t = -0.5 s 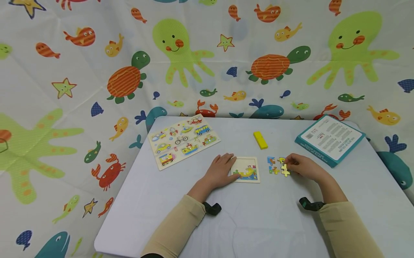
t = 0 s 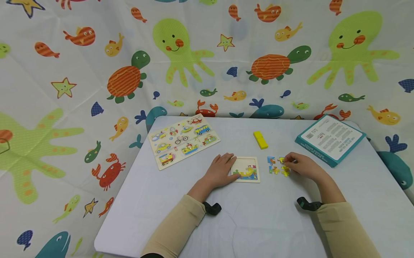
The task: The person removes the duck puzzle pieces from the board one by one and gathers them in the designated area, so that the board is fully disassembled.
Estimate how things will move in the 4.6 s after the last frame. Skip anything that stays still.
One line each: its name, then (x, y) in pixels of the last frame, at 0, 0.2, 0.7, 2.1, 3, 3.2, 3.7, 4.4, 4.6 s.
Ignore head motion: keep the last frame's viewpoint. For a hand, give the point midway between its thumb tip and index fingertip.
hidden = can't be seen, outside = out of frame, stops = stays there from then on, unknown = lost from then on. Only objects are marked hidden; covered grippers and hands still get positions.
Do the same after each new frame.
pink and yellow edge puzzle piece: (252, 169) (252, 169) (252, 169) (251, 169) (251, 170) (251, 170) (250, 170) (271, 166) (279, 167)
right hand: (281, 164) (276, 162) (256, 165) (246, 170) (246, 166) (246, 166) (247, 166) (267, 162) (276, 163)

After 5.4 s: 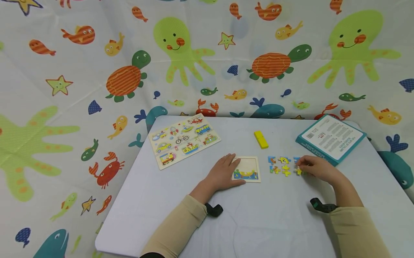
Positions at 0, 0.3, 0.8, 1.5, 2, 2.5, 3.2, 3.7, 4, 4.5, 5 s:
blue and green corner puzzle piece: (237, 175) (237, 175) (237, 175) (237, 175) (237, 175) (237, 175) (238, 175) (238, 174) (237, 174) (238, 174) (247, 172)
right hand: (295, 167) (295, 168) (295, 167) (270, 163) (243, 168) (236, 171) (236, 172) (236, 170) (236, 169) (237, 168) (247, 166)

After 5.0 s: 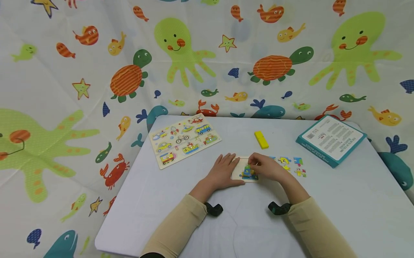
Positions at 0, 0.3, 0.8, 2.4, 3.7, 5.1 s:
blue and green corner puzzle piece: (247, 172) (257, 171) (272, 177) (276, 180) stops
right hand: (247, 166) (257, 167) (270, 172) (270, 172) (239, 172) (242, 172)

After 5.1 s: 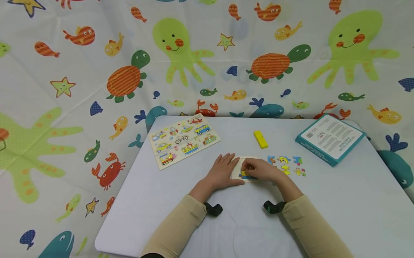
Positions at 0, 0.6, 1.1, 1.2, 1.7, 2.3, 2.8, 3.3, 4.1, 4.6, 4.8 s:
yellow and blue edge puzzle piece: (245, 175) (247, 175) (261, 171) (266, 171) (286, 177) (289, 180) stops
right hand: (241, 172) (243, 171) (259, 169) (263, 169) (283, 173) (286, 178) (286, 177) (274, 170) (251, 168) (246, 170) (246, 171)

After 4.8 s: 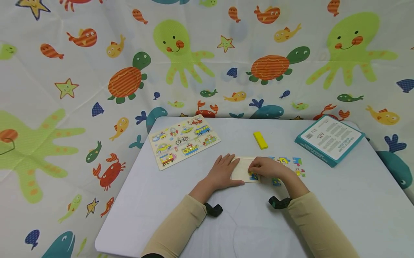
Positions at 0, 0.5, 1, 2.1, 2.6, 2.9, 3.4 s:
blue and yellow corner puzzle piece: (253, 176) (254, 176) (253, 176) (264, 174) (282, 174) (293, 177) (301, 183)
right hand: (247, 171) (247, 171) (248, 171) (262, 169) (280, 168) (290, 171) (297, 177)

